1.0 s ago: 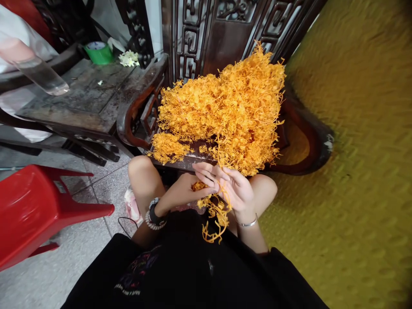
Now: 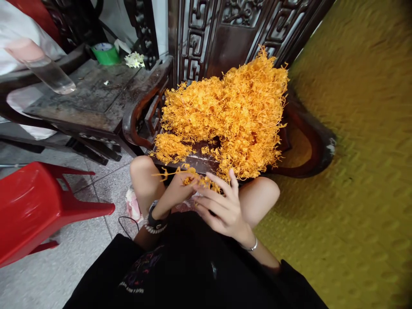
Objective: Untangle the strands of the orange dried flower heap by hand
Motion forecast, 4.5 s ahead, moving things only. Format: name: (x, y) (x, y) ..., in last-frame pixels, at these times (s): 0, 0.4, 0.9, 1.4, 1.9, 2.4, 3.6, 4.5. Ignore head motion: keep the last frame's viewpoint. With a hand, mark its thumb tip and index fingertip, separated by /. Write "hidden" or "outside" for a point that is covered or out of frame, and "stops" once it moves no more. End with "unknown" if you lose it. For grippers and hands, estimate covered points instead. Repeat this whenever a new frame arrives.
branching orange flower strand: (200, 180) (205, 213) (218, 223) (210, 216) (211, 209) (211, 197) stops
left hand: (203, 176)/(194, 190) (204, 184)/(189, 198) (198, 179)/(191, 203) (204, 184)/(211, 191) (210, 182)/(210, 189) (212, 182)/(209, 188) (202, 177)/(199, 186) (176, 163)/(176, 184)
right hand: (200, 205)/(190, 202) (203, 197)/(206, 202) (228, 208)/(228, 215) (224, 185)/(225, 196) (212, 182)/(224, 193) (212, 183)/(221, 192) (204, 190)/(201, 189) (226, 179)/(228, 191)

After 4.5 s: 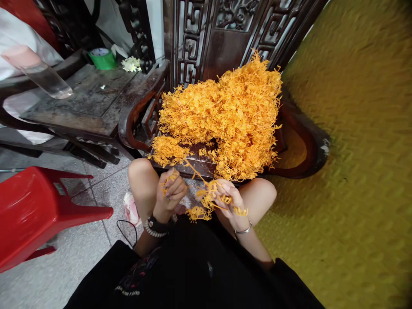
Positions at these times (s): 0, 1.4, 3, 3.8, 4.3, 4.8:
branching orange flower strand: (207, 197) (207, 201) (216, 194) (211, 202) (215, 203) (218, 212)
left hand: (171, 166)/(172, 187) (195, 190)/(185, 204) (208, 181)/(208, 192) (200, 192)/(203, 204) (203, 199)/(206, 210) (202, 181)/(200, 196)
right hand: (221, 182)/(223, 193) (201, 200)/(212, 213) (211, 185)/(218, 198) (218, 199)/(223, 207) (225, 206)/(229, 214) (229, 207)/(229, 221)

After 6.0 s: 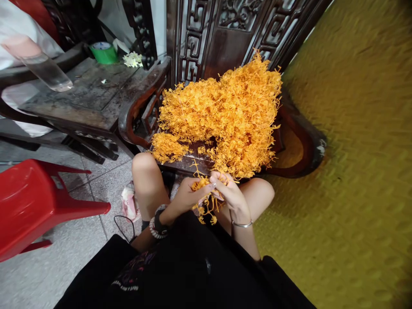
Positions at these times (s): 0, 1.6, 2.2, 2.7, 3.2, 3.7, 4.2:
branching orange flower strand: (207, 204) (209, 202) (210, 191) (208, 197) (205, 189) (211, 185) (206, 190)
handful of orange florets: (200, 184) (204, 181) (196, 176) (193, 180) (186, 176) (178, 188) (183, 177)
left hand: (214, 187)/(206, 196) (216, 187)/(210, 187) (209, 176)/(203, 186) (208, 180)/(202, 195) (197, 174)/(194, 188) (193, 181)/(190, 185) (197, 176)/(195, 188)
right hand: (209, 178)/(217, 188) (219, 183)/(203, 175) (213, 176)/(211, 190) (213, 180)/(216, 197) (212, 186)/(218, 204) (208, 182)/(217, 198) (205, 189)/(206, 202)

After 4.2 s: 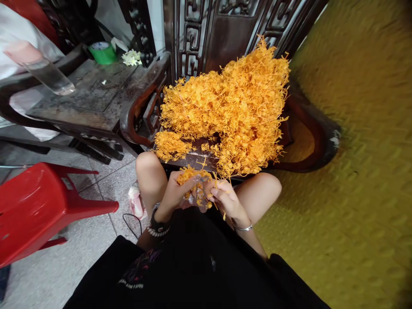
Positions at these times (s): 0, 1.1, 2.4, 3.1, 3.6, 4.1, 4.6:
branching orange flower strand: (211, 189) (216, 187) (236, 171) (237, 166) (281, 176) (309, 182) (246, 201)
handful of orange florets: (187, 176) (187, 178) (169, 141) hidden hidden hidden hidden
left hand: (201, 174)/(200, 186) (202, 182)/(199, 187) (170, 139)/(166, 127) (207, 158)/(208, 142) (211, 164)/(215, 167) (255, 211)/(256, 183) (242, 172)/(257, 171)
right hand: (210, 188)/(211, 200) (246, 154)/(239, 170) (282, 149)/(272, 164) (281, 138)/(271, 155) (364, 160)/(334, 179) (349, 184)/(329, 201) (294, 275)/(262, 257)

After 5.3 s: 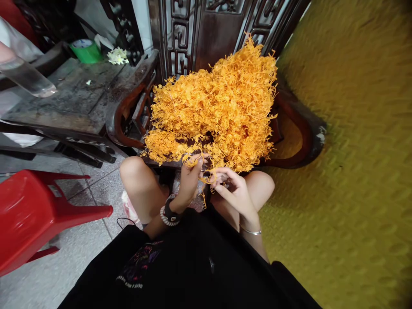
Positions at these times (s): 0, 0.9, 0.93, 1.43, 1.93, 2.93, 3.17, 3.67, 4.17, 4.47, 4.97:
branching orange flower strand: (203, 174) (200, 177) (202, 177) (214, 199) (203, 188) (203, 204) (203, 200) (203, 203) (201, 211) (200, 216) (210, 210)
small tuft of orange florets: hidden hidden hidden hidden (237, 177) (263, 165) (269, 162) hidden hidden hidden hidden
left hand: (205, 159)/(207, 154) (207, 168)/(204, 177) (208, 170)/(205, 178) (220, 188)/(211, 201) (217, 183)/(211, 200) (215, 199)/(200, 215) (218, 203)/(202, 216) (218, 210)/(204, 222) (217, 216)/(198, 226) (218, 222)/(197, 229) (219, 207)/(201, 225)
right hand: (212, 185)/(211, 173) (224, 164)/(217, 181) (220, 165)/(218, 182) (250, 163)/(248, 185) (236, 163)/(231, 162) unknown

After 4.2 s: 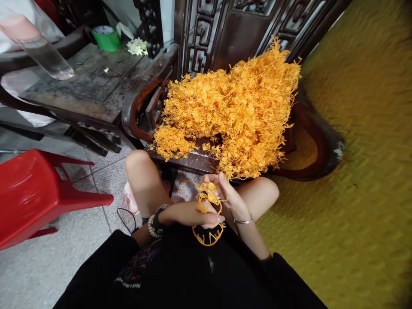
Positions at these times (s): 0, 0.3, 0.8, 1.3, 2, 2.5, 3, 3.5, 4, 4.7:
branching orange flower strand: (209, 213) (208, 218) (219, 213) (207, 231) (206, 229) (206, 229) (207, 210) (214, 205) (201, 202) (201, 187)
small tuft of orange florets: hidden hidden hidden (302, 178) (222, 184) (218, 187) (233, 198) (239, 180) (340, 167) (228, 184)
left hand: (225, 219)/(205, 227) (226, 226)/(204, 230) (230, 211)/(209, 227) (222, 235)/(193, 242) (223, 240)/(197, 241) (216, 240)/(199, 238) (215, 211)/(205, 216) (221, 198)/(207, 210) (210, 188)/(196, 205) (206, 183)/(203, 192)
right hand: (217, 172)/(211, 188) (202, 189)/(215, 200) (238, 165)/(236, 185) (309, 163)/(299, 186) (221, 175)/(225, 185) (216, 181)/(216, 175) (209, 208)/(213, 189) (239, 172)/(236, 180) (243, 166)/(237, 172) (211, 183)/(206, 174)

